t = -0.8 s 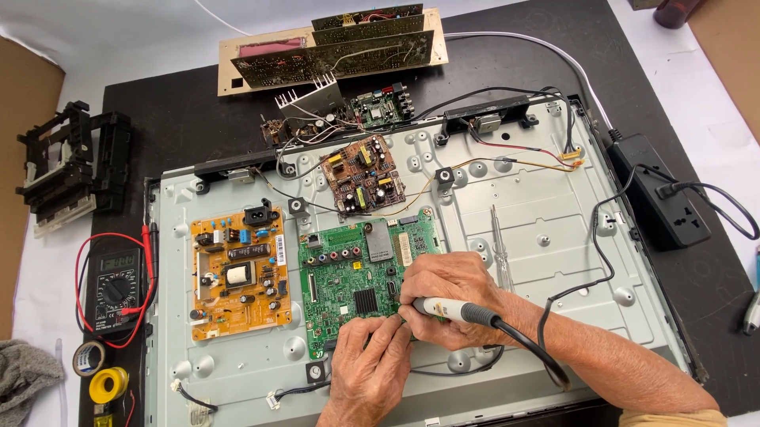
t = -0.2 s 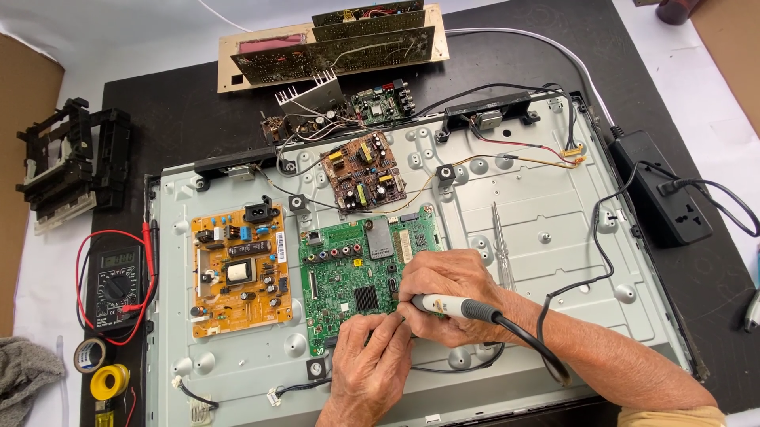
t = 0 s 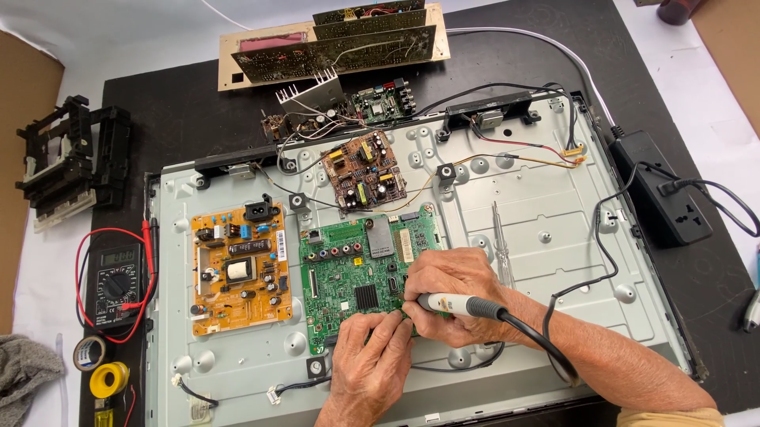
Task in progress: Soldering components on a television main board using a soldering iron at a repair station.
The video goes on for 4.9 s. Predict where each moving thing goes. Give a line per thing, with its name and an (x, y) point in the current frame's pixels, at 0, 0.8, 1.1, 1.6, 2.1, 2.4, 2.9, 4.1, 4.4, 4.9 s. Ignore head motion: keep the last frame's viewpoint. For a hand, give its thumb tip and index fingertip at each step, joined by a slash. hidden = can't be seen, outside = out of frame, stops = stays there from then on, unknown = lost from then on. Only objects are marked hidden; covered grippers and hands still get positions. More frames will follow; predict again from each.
white and gray soldering iron: (455, 305) (455, 304) (458, 303) (458, 303) (477, 292) (490, 273) (475, 256) (490, 255) (474, 251) (480, 254)
left hand: (408, 331)/(405, 322) (407, 331)/(406, 321) (406, 334)/(406, 325) (407, 334)/(406, 328) (405, 338)/(407, 330) (408, 338)/(406, 331) (410, 339)/(407, 333) (412, 344)/(408, 337) (407, 340)/(403, 333) (404, 341)/(403, 334)
right hand: (406, 296)/(413, 300) (405, 296)/(412, 300) (409, 296)/(415, 300) (409, 299)/(416, 303) (417, 291)/(425, 292) (423, 272)/(430, 271) (421, 255)/(426, 257) (428, 255)/(433, 258) (417, 254)/(423, 252) (419, 255)/(423, 255)

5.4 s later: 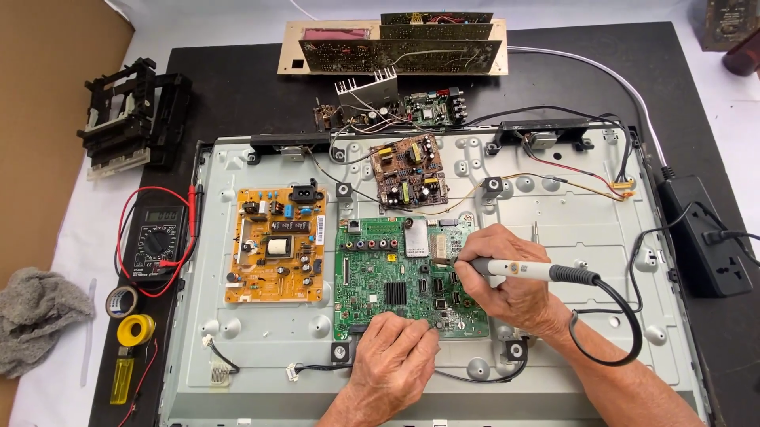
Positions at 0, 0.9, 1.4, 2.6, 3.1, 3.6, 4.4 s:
white and gray soldering iron: (519, 269) (528, 272) (510, 270) (503, 271) (495, 285) (462, 263) (451, 258)
right hand: (459, 259)/(465, 259) (461, 261)/(464, 260) (449, 262)/(454, 259) (443, 263)/(448, 259) (437, 271)/(443, 269) (416, 255)/(421, 252) (410, 253)/(415, 252)

